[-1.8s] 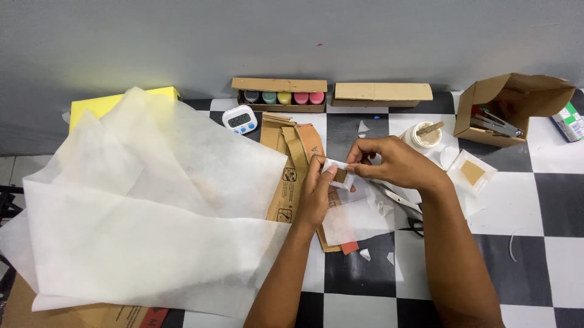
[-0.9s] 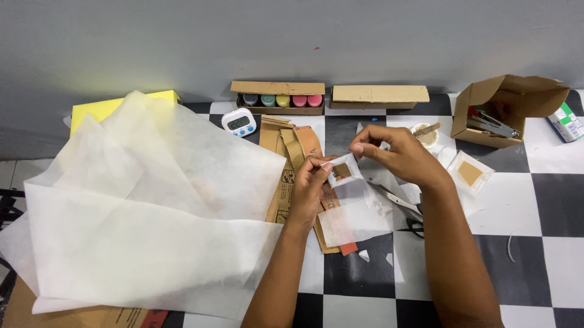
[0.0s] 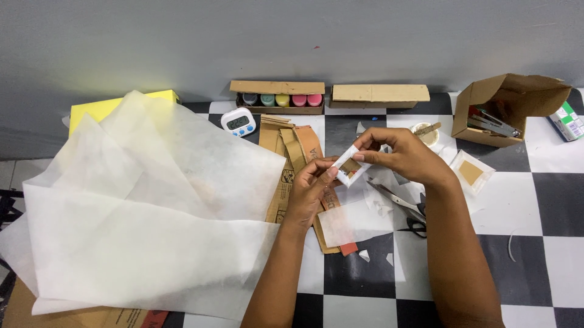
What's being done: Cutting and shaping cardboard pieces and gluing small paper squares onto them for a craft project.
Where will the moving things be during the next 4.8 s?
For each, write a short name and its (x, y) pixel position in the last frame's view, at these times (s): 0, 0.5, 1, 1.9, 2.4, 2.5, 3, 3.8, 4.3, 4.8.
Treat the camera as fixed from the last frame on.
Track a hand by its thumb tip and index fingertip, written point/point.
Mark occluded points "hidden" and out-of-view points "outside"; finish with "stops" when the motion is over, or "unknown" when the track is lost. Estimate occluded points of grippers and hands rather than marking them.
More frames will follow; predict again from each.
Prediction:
small white paper-covered cardboard square: (349, 166) (352, 171) (349, 171) (348, 163) (351, 172) (357, 176) (400, 190) (405, 190) (422, 185) (413, 189)
long folded brown cardboard piece: (289, 176) (289, 176) (289, 176) (289, 176) (289, 176) (289, 176) (289, 176) (329, 192) (288, 187) (291, 211)
left hand: (336, 169)/(337, 166) (341, 171)/(339, 168) (339, 170)/(337, 165) (338, 172)/(336, 160) (337, 170)/(332, 151) (342, 173)/(336, 153) (326, 163)/(337, 187) (333, 171)/(319, 145) (271, 178)/(263, 137) (255, 184)/(260, 153)
right hand: (354, 160)/(351, 154) (353, 162)/(351, 157) (351, 159)/(351, 159) (354, 144)/(355, 144) (365, 168)/(361, 154) (370, 175)/(368, 159) (403, 199)/(412, 190) (413, 194)/(417, 195) (417, 192)/(407, 183) (374, 222)/(376, 194)

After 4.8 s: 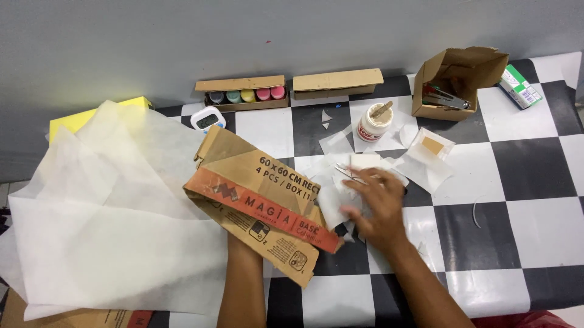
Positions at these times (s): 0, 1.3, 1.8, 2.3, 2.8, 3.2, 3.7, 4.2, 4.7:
larger white paper-covered cardboard square: (432, 146) (432, 146) (432, 146) (432, 146) (432, 146) (432, 146) (432, 146) (422, 160) (426, 164)
long folded brown cardboard piece: (263, 205) (277, 248) (266, 221) (275, 222) (282, 219) (290, 215) (280, 213) (271, 220) (272, 216)
left hand: (219, 181)/(223, 150) (154, 244)/(168, 244) (225, 216)/(234, 201) (250, 209)/(259, 192) (276, 236)/(271, 222) (282, 245)/(283, 227) (265, 243)/(271, 235) (246, 232)/(232, 246) (247, 223)/(228, 235)
right hand: (340, 208)/(343, 181) (368, 224)/(378, 221) (320, 213)/(330, 209) (306, 210)/(314, 200) (322, 183)/(332, 163) (319, 184)/(325, 166) (440, 160)/(449, 146) (425, 164)/(441, 140) (436, 179)/(440, 177)

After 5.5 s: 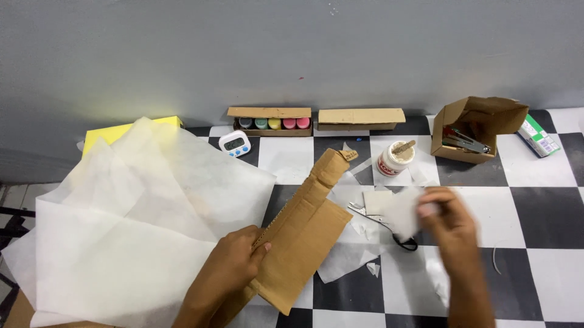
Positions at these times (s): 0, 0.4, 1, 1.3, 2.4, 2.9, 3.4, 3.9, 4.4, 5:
larger white paper-covered cardboard square: (403, 211) (336, 225) (332, 230) (332, 235) (348, 205) (350, 207) hidden hidden hidden hidden
long folded brown cardboard piece: (297, 241) (295, 245) (292, 245) (292, 249) (290, 227) (287, 216) (305, 214) (312, 209) (310, 209) (300, 210)
left hand: (268, 244)/(254, 255) (269, 249)/(252, 259) (267, 248)/(261, 260) (267, 252)/(275, 243) (265, 235)/(263, 242) (274, 226)/(269, 230) (298, 219)/(296, 226) (304, 228)/(299, 230) (284, 205)/(298, 226) (285, 200)/(291, 213)
right hand: (419, 210)/(422, 204) (343, 224)/(344, 215) (351, 240)/(341, 219) (351, 255)/(340, 226) (362, 216)/(364, 205) (363, 214)/(361, 205) (349, 227)/(348, 234) (354, 222)/(354, 227) (352, 220)/(354, 224) (343, 230)/(348, 233)

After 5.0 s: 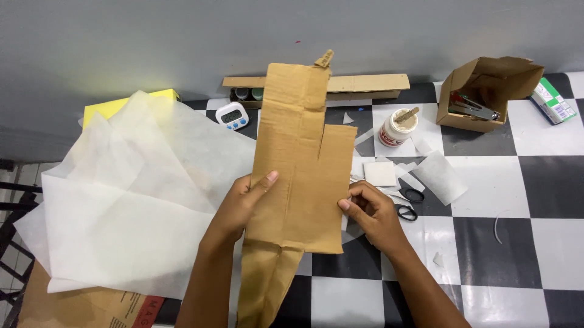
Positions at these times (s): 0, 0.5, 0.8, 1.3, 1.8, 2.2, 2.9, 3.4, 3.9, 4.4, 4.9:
long folded brown cardboard piece: (297, 182) (289, 182) (286, 180) (193, 183) (240, 178) (257, 177) (259, 178) (266, 179) (274, 182) stops
black-handled scissors: (397, 198) (397, 198) (397, 198) (397, 198) (405, 208) (419, 239) (325, 265) (320, 249) (322, 250) (333, 243) (340, 234)
left hand: (279, 172)/(287, 185) (274, 183)/(276, 175) (268, 183)/(266, 173) (161, 193)/(159, 182) (242, 209)/(220, 184) (262, 207)/(248, 187) (287, 208)/(268, 190) (287, 210)/(281, 222) (296, 214)/(284, 198) (289, 213)/(295, 212) (291, 215)/(298, 229)
right hand: (340, 201)/(346, 204) (349, 191)/(354, 196) (352, 189)/(346, 187) (376, 182)/(375, 180) (417, 225)/(420, 205) (430, 256)/(422, 232) (336, 310)/(326, 272) (323, 281)/(317, 252) (330, 284)/(319, 253) (336, 273)/(330, 248) (342, 262)/(337, 239)

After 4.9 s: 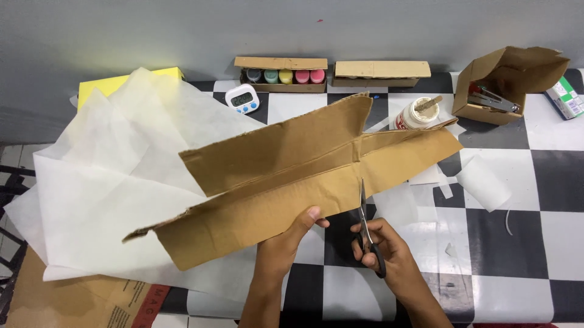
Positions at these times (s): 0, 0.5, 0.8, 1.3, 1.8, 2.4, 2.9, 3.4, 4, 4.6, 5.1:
long folded brown cardboard piece: (301, 173) (298, 173) (303, 172) (310, 172) (302, 171) (301, 176) (293, 177) (291, 177) (290, 183) stops
black-handled scissors: (366, 228) (359, 233) (355, 242) (360, 238) (364, 237) (373, 228) (363, 241) stops
left hand: (316, 207)/(322, 222) (308, 207)/(321, 229) (317, 206)/(324, 212) (326, 209)/(333, 208) (304, 208)/(327, 208) (316, 225)/(331, 207) (275, 214)/(284, 214) (274, 214)/(280, 219) (279, 219)/(288, 239) (282, 221)/(309, 238) (281, 218)/(308, 239)
right hand: (364, 256)/(354, 232) (359, 262)/(346, 239) (355, 275)/(342, 245) (359, 270)/(348, 242) (362, 268)/(352, 239) (372, 255)/(356, 231) (371, 281)/(350, 247) (379, 286)/(348, 252) (372, 281)/(351, 252) (373, 282)/(349, 253) (368, 280)/(351, 252)

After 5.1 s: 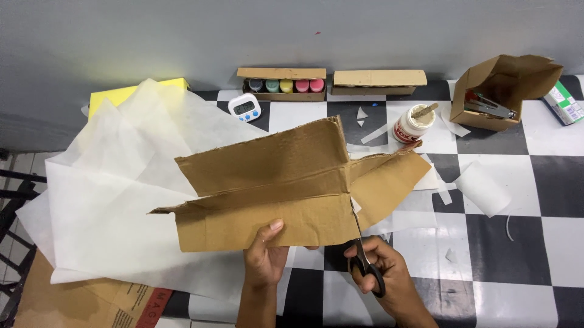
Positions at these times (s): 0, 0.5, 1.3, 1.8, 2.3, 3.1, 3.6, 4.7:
long folded brown cardboard piece: (292, 187) (297, 189) (306, 201) (295, 190) (273, 190) (325, 160) (305, 195) (119, 171)
black-handled scissors: (360, 244) (365, 247) (375, 239) (363, 241) (452, 220) (419, 187) (425, 197) (463, 187)
left hand: (280, 222)/(306, 243) (282, 225)/(307, 248) (291, 235)/(272, 249) (273, 210)/(262, 191) (250, 195)/(236, 169) (324, 205)/(331, 190) (236, 173)/(242, 158) (153, 264)/(154, 260)
right hand: (365, 283)/(349, 257) (384, 298)/(346, 262) (385, 283)/(361, 257) (366, 275)/(350, 248) (398, 270)/(407, 203) (369, 208)/(380, 175) (379, 235)/(380, 206) (425, 213)/(425, 190)

